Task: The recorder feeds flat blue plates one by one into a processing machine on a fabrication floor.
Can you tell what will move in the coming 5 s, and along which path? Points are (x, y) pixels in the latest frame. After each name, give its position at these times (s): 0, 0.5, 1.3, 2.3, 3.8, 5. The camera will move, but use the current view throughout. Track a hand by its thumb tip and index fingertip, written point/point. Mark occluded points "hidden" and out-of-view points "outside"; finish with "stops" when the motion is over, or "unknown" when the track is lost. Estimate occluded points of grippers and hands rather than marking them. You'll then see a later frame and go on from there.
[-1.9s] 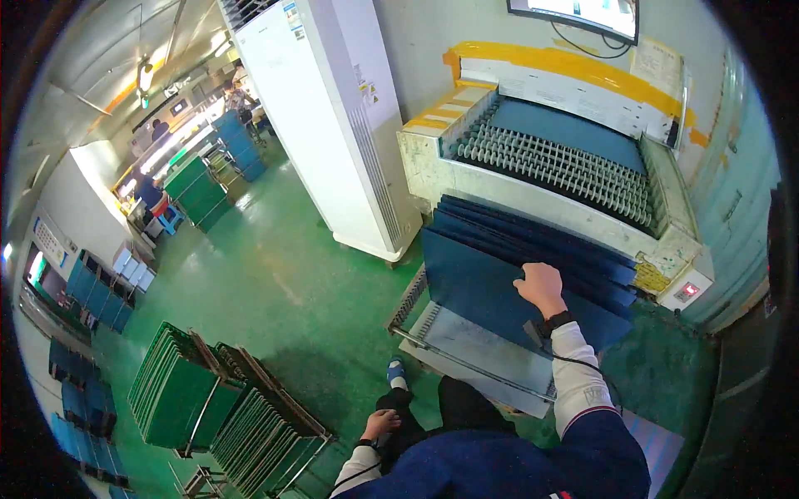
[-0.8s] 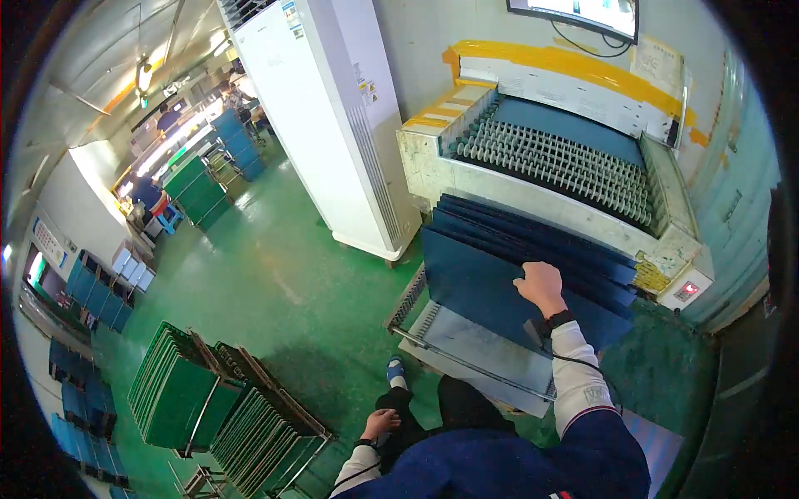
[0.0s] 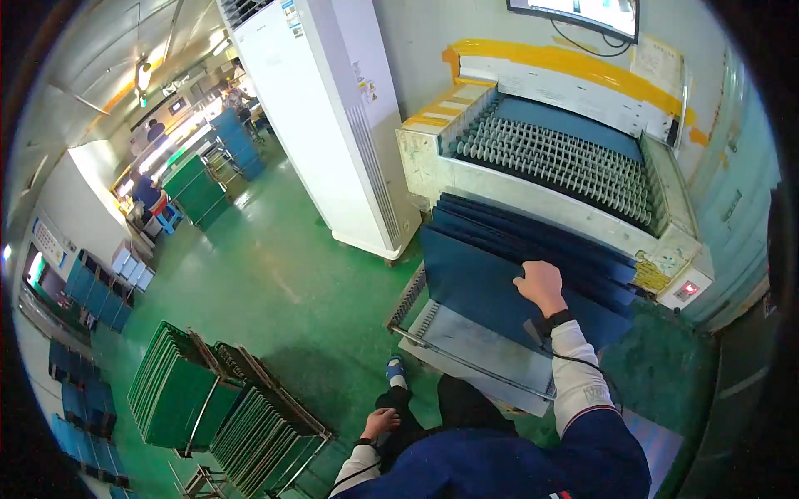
flat blue plate: (499, 292) (501, 292) (502, 296) (573, 145) (561, 135) (561, 135)
right hand: (518, 282)/(527, 274) (518, 282)/(528, 275) (520, 280)/(528, 269) (614, 189)/(613, 193) (559, 183)/(553, 190) (525, 278)/(531, 268)

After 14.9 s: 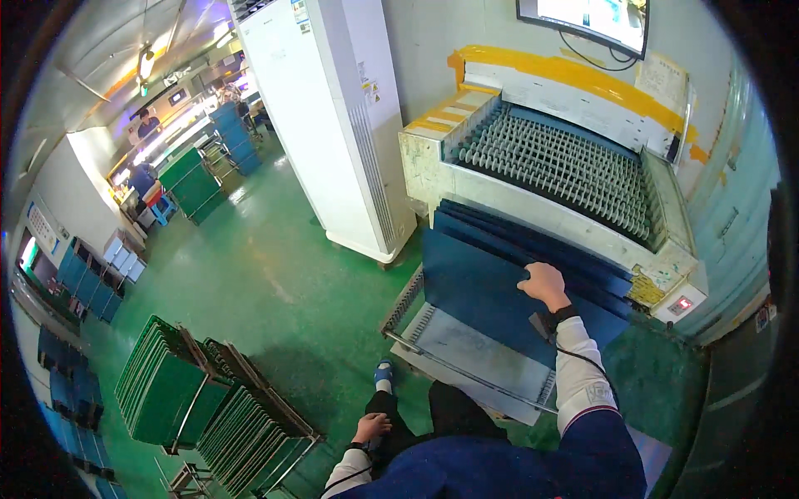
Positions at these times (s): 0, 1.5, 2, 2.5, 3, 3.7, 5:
flat blue plate: hidden (536, 149) (556, 140) (566, 139) stops

